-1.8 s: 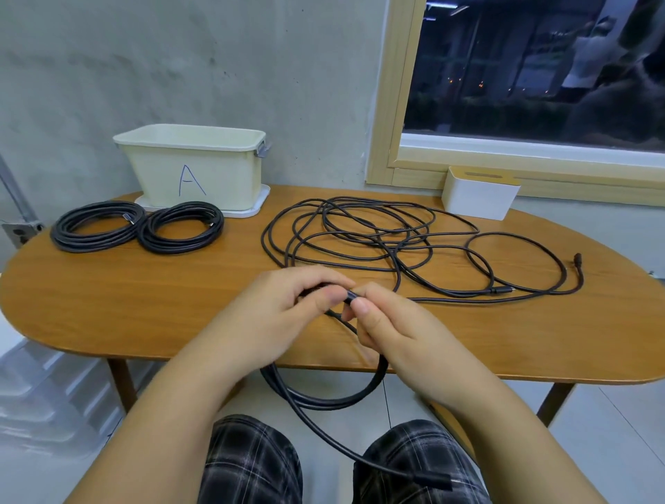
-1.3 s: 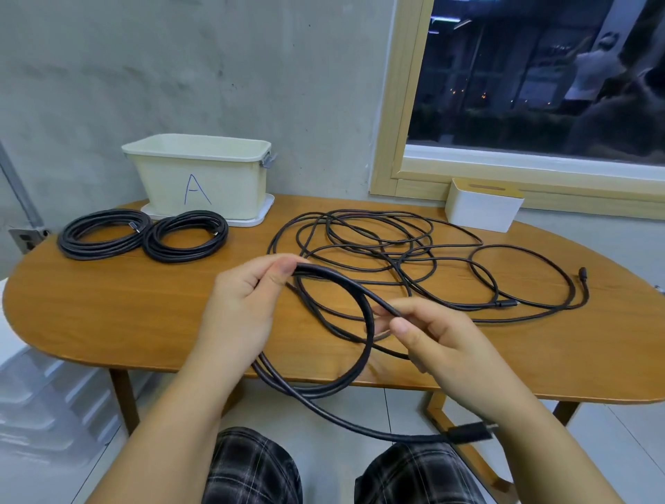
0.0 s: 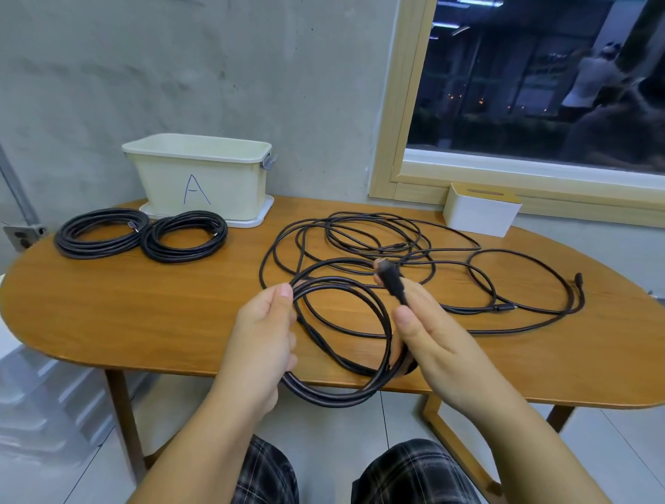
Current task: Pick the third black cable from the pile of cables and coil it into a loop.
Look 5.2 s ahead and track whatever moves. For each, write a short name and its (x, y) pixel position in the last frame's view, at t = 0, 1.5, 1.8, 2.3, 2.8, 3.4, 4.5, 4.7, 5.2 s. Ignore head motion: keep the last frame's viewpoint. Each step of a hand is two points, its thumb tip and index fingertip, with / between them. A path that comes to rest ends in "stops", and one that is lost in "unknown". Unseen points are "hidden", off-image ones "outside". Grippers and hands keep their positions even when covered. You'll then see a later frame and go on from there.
long black cable: (341, 335) (362, 338) (361, 353) (358, 362) (351, 347) (339, 340) (362, 343) (360, 349) (369, 350)
left hand: (283, 283)/(298, 307) (329, 293)/(335, 272) (352, 318)/(346, 259) (347, 297)/(356, 285) (331, 281)/(339, 277) (323, 276)/(329, 270) (319, 278)/(341, 271) (304, 264)/(320, 290) (303, 263)/(320, 280)
right hand: (388, 303)/(368, 263) (383, 311)/(387, 268) (380, 312)/(377, 310) (388, 294)/(362, 295) (397, 295)/(387, 309) (385, 297)/(376, 251) (387, 289)/(376, 295) (378, 295)/(369, 305) (380, 298)/(375, 297)

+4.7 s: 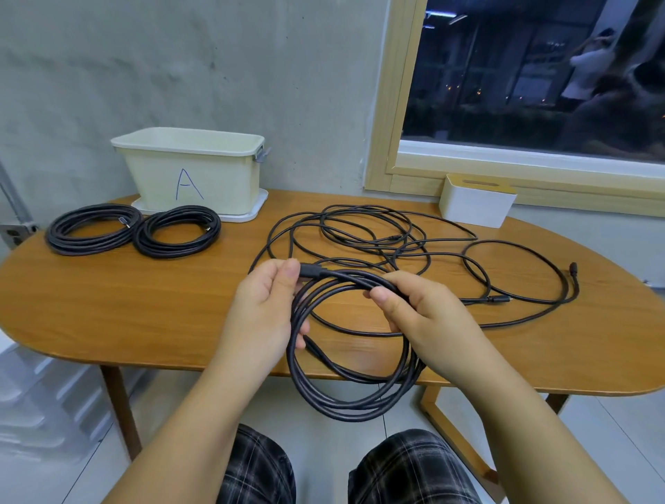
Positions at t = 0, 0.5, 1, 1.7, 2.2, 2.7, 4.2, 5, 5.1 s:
long black cable: (351, 341) (360, 342) (356, 347) (351, 355) (356, 355) (353, 357) (346, 338) (323, 371) (321, 366)
left hand: (294, 256)/(311, 282) (293, 255)/(310, 272) (326, 301)/(327, 298) (315, 282)/(344, 285) (275, 258)/(301, 255) (328, 276)/(350, 283) (307, 271)/(319, 289) (350, 302)/(358, 309) (343, 286)/(356, 311)
right hand: (368, 286)/(360, 297) (371, 289)/(365, 289) (375, 290)/(365, 286) (367, 295)/(359, 281) (363, 310)/(353, 298) (356, 310)/(349, 294) (364, 324)/(361, 312) (344, 319)/(346, 343) (344, 316)/(347, 336)

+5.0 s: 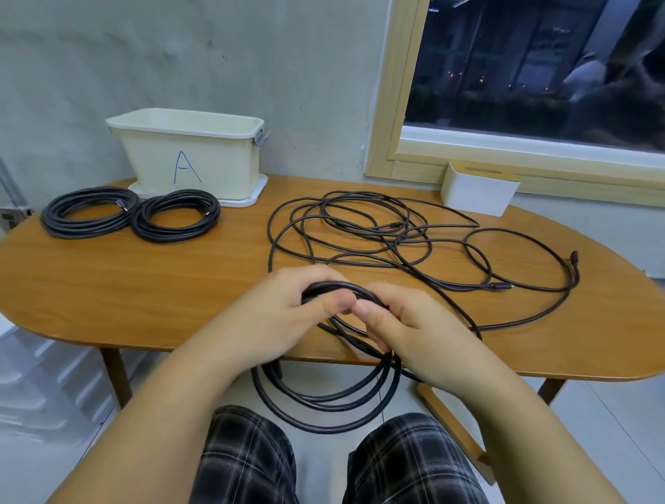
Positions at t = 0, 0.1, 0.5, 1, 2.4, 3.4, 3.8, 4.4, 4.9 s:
long black cable: (327, 353) (326, 348) (334, 317) (333, 349) (236, 40) (240, 142) (243, 212) (277, 259) (298, 211)
left hand: (355, 284)/(362, 293) (348, 267)/(361, 294) (295, 235)/(315, 266) (353, 309)/(372, 257) outside (240, 63)/(246, 79) (273, 158)/(262, 193) (306, 230)/(291, 225) (351, 179)/(339, 185)
right hand: (348, 302)/(350, 326) (348, 298)/(352, 318) (377, 285)/(351, 289) (356, 286)/(356, 314) (441, 241)/(441, 252) (321, 248)/(309, 235) (353, 215)/(358, 200) (377, 161)/(386, 167) (439, 134)/(431, 123)

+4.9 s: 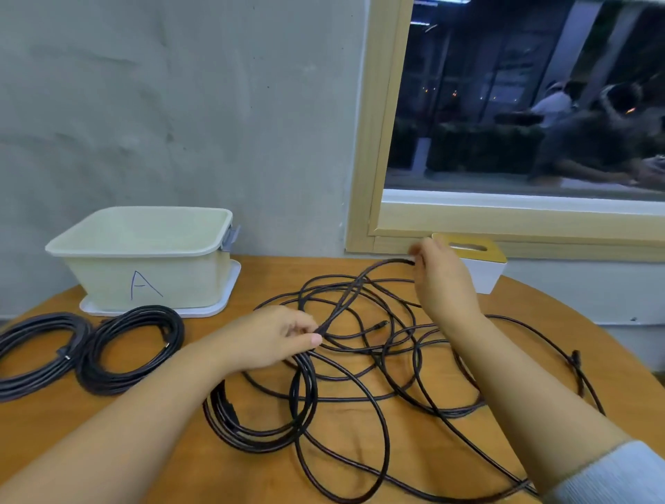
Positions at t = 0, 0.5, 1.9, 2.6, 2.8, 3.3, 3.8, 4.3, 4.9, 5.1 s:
long black cable: (262, 395) (273, 378) (281, 437) (303, 397) (307, 419) (249, 396) (226, 387) (249, 405) (263, 405) (250, 375)
left hand: (324, 334)/(309, 353) (329, 303)/(334, 319) (324, 382)/(311, 379) (331, 322)/(316, 345) (341, 334)/(332, 361) (262, 304)/(251, 335) (225, 300)/(217, 333) (273, 320)/(273, 346) (293, 332)/(297, 338) (265, 301)/(262, 316)
right hand: (420, 259)/(410, 243) (358, 309)/(346, 294) (338, 395)/(336, 388) (356, 355)/(346, 337) (334, 341)/(331, 350) (406, 343)/(401, 346) (461, 345)/(464, 353) (422, 359)/(436, 329) (359, 347)/(369, 361) (395, 348)/(389, 371)

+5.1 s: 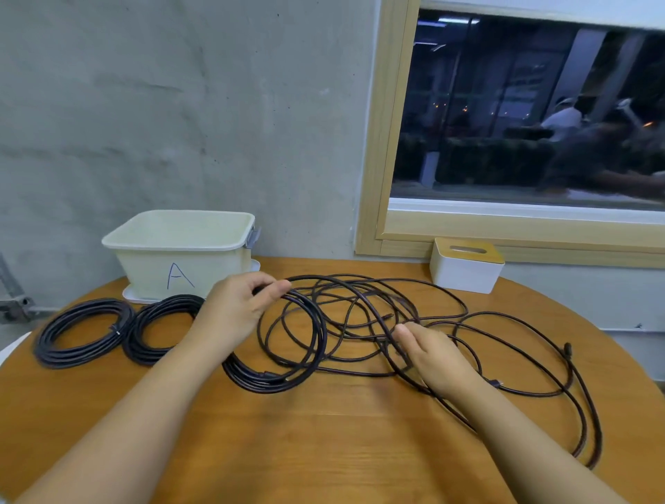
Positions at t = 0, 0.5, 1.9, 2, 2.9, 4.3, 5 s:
long black cable: (275, 339) (301, 329) (302, 381) (299, 375) (305, 355) (318, 390) (305, 375)
left hand: (289, 277)/(286, 291) (288, 258)/(292, 288) (293, 320)/(283, 362) (277, 306)/(275, 355) (245, 311)/(276, 342) (303, 360)/(316, 344) (262, 318)/(282, 312)
right hand: (396, 324)/(390, 344) (329, 322)/(336, 314) (318, 356)/(316, 330) (331, 357)/(334, 322) (332, 331)/(330, 340) (320, 361)/(321, 342) (326, 359)/(320, 354)

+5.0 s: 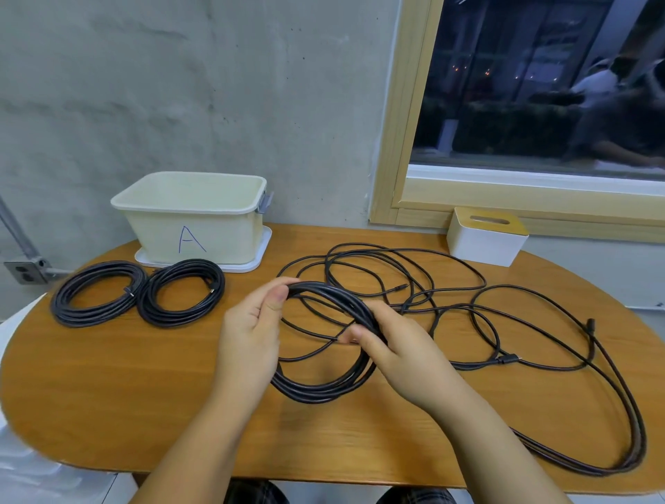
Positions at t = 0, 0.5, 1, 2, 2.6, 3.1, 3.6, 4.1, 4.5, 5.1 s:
long black cable: (324, 341) (327, 363) (326, 367) (325, 372) (308, 340) (299, 314) (324, 314) (332, 364) (328, 350) (322, 337)
left hand: (280, 282)/(301, 276) (318, 311)/(333, 308) (337, 318)/(354, 289) (334, 333)/(355, 295) (286, 289)/(303, 280) (246, 265)/(267, 250) (281, 279)/(300, 275) (343, 332)/(358, 287) (318, 312)/(330, 295) (299, 284)/(308, 279)
right hand: (346, 325)/(339, 321) (341, 328)/(333, 313) (337, 332)/(338, 314) (332, 332)/(320, 307) (358, 316)/(352, 310) (365, 311)/(333, 304) (367, 304)/(357, 313) (351, 325)/(336, 317) (352, 315)/(339, 296) (367, 302)/(362, 335)

